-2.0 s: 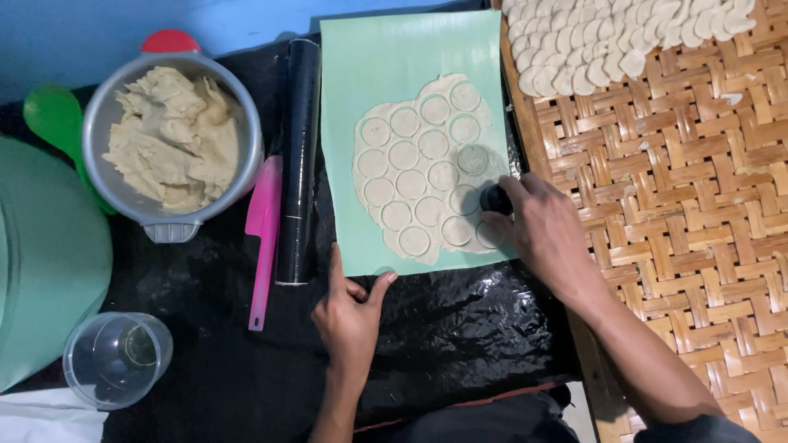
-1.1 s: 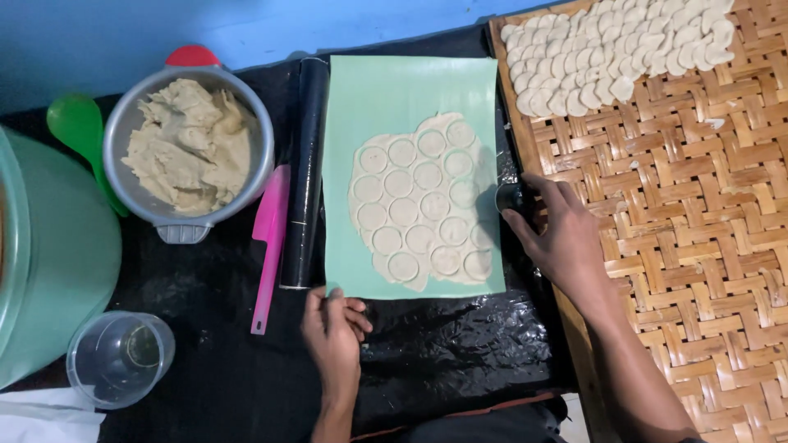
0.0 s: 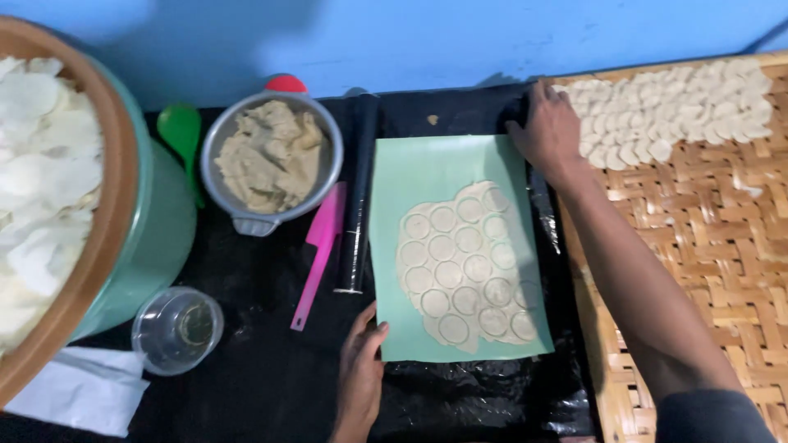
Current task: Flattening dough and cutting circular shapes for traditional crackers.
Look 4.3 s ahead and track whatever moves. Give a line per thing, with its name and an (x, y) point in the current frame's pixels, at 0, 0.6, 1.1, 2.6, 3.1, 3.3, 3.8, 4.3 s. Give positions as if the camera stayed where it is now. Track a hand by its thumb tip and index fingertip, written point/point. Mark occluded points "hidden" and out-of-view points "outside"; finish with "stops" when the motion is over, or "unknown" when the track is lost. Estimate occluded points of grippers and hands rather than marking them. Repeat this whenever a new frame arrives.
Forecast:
light green plastic mat: (456, 249) (462, 235) (461, 239) (490, 224) stops
pink spatula: (323, 246) (324, 236) (310, 257) (521, 237) (519, 238) (519, 238) (516, 238) (509, 240)
flattened dough sheet: (465, 268) (470, 251) (469, 254) (492, 255) stops
small dough round: (416, 226) (416, 226) (416, 226) (416, 226) (416, 226) (416, 226) (416, 226) (456, 205)
left hand: (383, 325)/(387, 301) (386, 310)/(379, 291) (384, 309)/(384, 290) (394, 209)/(430, 200) stops
right hand: (512, 124)/(537, 86) (303, 296)/(301, 287) (309, 331)/(290, 318) (548, 305)/(551, 263) (543, 301)/(546, 262) (547, 300)/(546, 260) (545, 298)/(543, 263) (538, 291)/(535, 268)

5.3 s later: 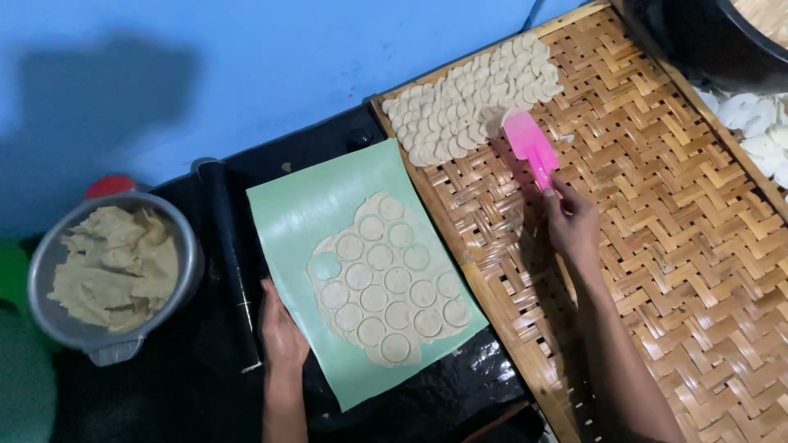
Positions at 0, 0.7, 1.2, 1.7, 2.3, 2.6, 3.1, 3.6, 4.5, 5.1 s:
light green plastic mat: (363, 268) (365, 264) (370, 259) (360, 252) (360, 251) (360, 250) (360, 250) (361, 250) (352, 251) (352, 250)
pink spatula: (534, 151) (551, 142) (446, 211) (404, 243) (401, 241) (402, 239) (402, 240) (395, 245) (541, 134) (549, 140)
flattened dough sheet: (387, 281) (388, 275) (394, 272) (381, 267) (381, 265) (382, 265) (382, 265) (383, 266) (375, 266) (375, 264)
small dough round: (350, 247) (350, 247) (350, 247) (350, 247) (350, 247) (350, 247) (350, 247) (340, 234) (518, 104) (504, 112)
left hand: (262, 283)/(291, 258) (267, 280)/(292, 258) (274, 276)/(288, 261) (270, 274)/(275, 261) (270, 270)/(278, 254) (271, 270)/(277, 255) (269, 271)/(280, 254) (271, 271)/(277, 256) stops
right hand: (549, 191)/(554, 178) (562, 183)/(568, 161) (478, 257)/(477, 230) (440, 285)/(432, 256) (439, 284)/(427, 255) (439, 276)/(431, 249) (439, 277)/(436, 255) (437, 281)/(428, 262) (555, 178)/(560, 163) (560, 179)/(567, 160)

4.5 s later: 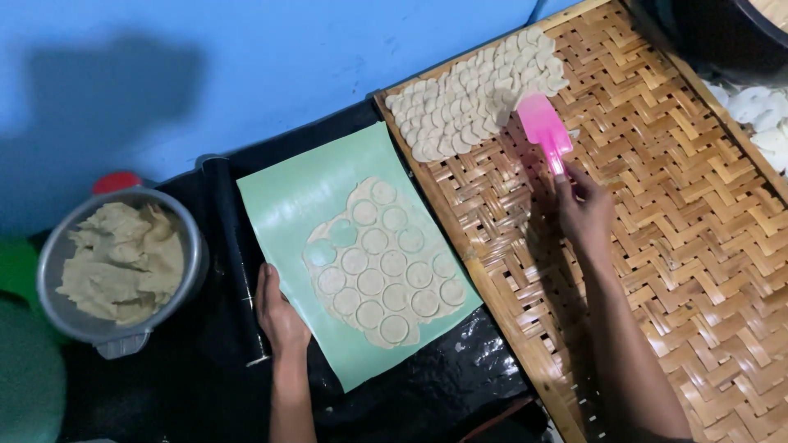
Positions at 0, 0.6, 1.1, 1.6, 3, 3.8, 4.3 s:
pink spatula: (547, 134) (554, 139) (463, 210) (454, 231) (547, 149) (566, 137) (452, 209)
small dough round: (523, 103) (509, 111) (509, 111) (509, 111) hidden hidden hidden
small dough round: (394, 218) (394, 218) (394, 218) (394, 218) (524, 115) (523, 105) (523, 105)
right hand: (561, 177)/(566, 163) (566, 178)/(573, 159) (492, 255)/(491, 229) (480, 270)/(479, 246) (561, 197)/(559, 185) (575, 177)/(584, 162) (485, 257)/(480, 228)

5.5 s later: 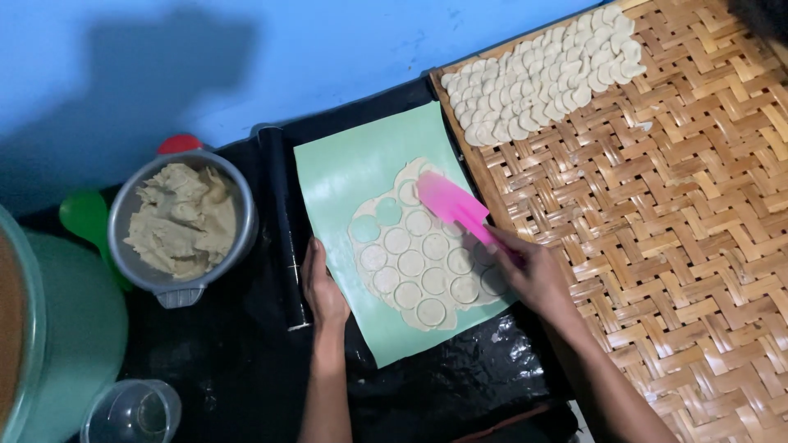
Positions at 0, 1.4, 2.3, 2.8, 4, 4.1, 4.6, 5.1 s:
pink spatula: (463, 210) (618, 118) (514, 182) (484, 193) (524, 158) (565, 142) (631, 114) (638, 127)
small dough round: (410, 192) (597, 80) (589, 88) (589, 88) hidden hidden hidden hidden
small dough round: (427, 173) (427, 173) (427, 173) (427, 173) (495, 120) (542, 107) (616, 77) (600, 85)
right hand: (491, 250)/(490, 231) (626, 163)/(623, 154) (541, 231)/(543, 203) (507, 236)/(508, 213) (549, 212)/(542, 199) (581, 197)/(577, 183) (634, 161)/(637, 148) (640, 166)/(652, 154)

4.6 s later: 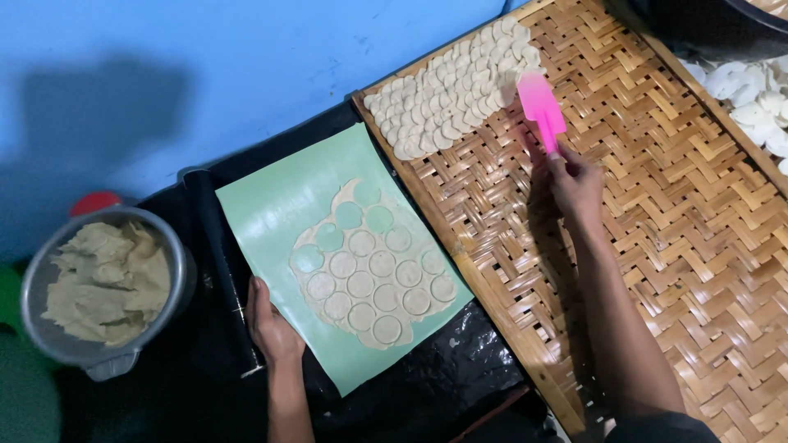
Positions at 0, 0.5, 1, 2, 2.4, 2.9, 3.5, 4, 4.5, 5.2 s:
light green plastic mat: (345, 256) (342, 257) (346, 253) (343, 254) (343, 253) (348, 254) (341, 256) (342, 256) (345, 256) (321, 244)
pink spatula: (544, 113) (551, 124) (433, 216) (413, 246) (413, 246) (420, 232) (550, 110) (554, 114) (532, 146) (434, 238)
flattened dough sheet: (372, 265) (369, 267) (372, 267) (368, 268) (369, 268) (372, 265) (368, 265) (369, 266) (370, 266) (347, 259)
small dough round: (522, 82) (509, 92) (509, 92) (509, 92) (509, 92) hidden hidden hidden hidden hidden
small dough round: (361, 242) (361, 242) (361, 242) (361, 242) (361, 242) (370, 214) (527, 78) (526, 85) (510, 91) (510, 91)
small dough round: (398, 239) (398, 239) (398, 239) (398, 239) (398, 239) (398, 239) (398, 239) (398, 239) (398, 239) (377, 233)
small dough round: (382, 263) (382, 263) (382, 263) (382, 263) (382, 263) (382, 263) (382, 263) (382, 263) (382, 263) (360, 255)
left hand: (255, 281)/(269, 261) (253, 283)/(267, 260) (259, 285)/(271, 263) (254, 284)/(273, 260) (255, 285)/(271, 260) (258, 284)/(273, 262) (255, 283)/(265, 262) (254, 283)/(266, 262) (278, 300)/(278, 276) (240, 279)/(259, 258)
right hand: (554, 155)/(556, 143) (560, 159)/(569, 147) (474, 261)/(467, 229) (456, 283)/(442, 256) (451, 281)/(443, 257) (463, 269)/(450, 253) (560, 155)/(560, 143) (564, 153)/(573, 141) (548, 195)/(554, 170) (469, 280)/(462, 250)

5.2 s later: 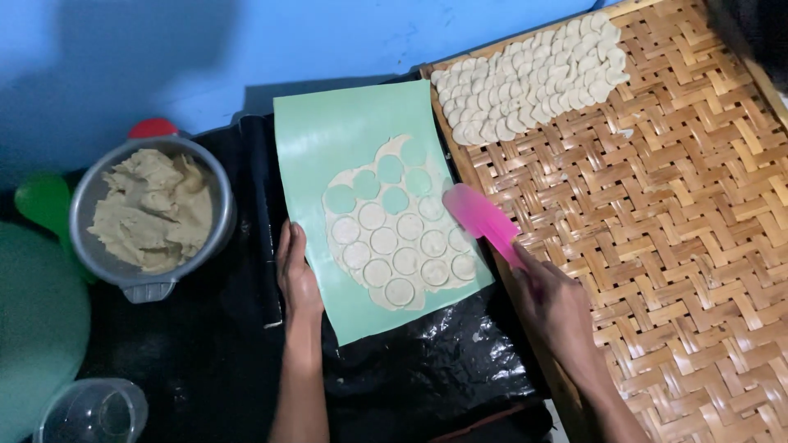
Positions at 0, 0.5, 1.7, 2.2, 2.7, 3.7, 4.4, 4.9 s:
light green plastic mat: (376, 208) (377, 207) (371, 207) (373, 208) (375, 207) (376, 190) (380, 195) (383, 199)
pink spatula: (490, 225) (488, 225) (650, 121) (647, 116) (627, 141) (466, 225) (456, 229) (505, 199)
small dough round: (431, 208) (432, 207) (636, 80) (623, 77) (616, 87) stops
small dough round: (410, 226) (410, 224) (410, 224) (410, 224) (412, 223) (406, 213) (409, 212) (465, 167)
left hand: (294, 225)/(312, 208) (294, 225)/(312, 204) (291, 223)/(305, 206) (294, 223)/(307, 205) (298, 228)/(307, 208) (295, 212)/(305, 191) (299, 213)/(306, 192) (300, 211)/(311, 193)
right hand: (517, 274)/(516, 243) (516, 269)/(515, 244) (646, 174)/(648, 159) (647, 161)/(652, 149) (627, 197)/(642, 172) (497, 271)/(492, 239) (498, 272)/(491, 252) (537, 251)/(529, 233)

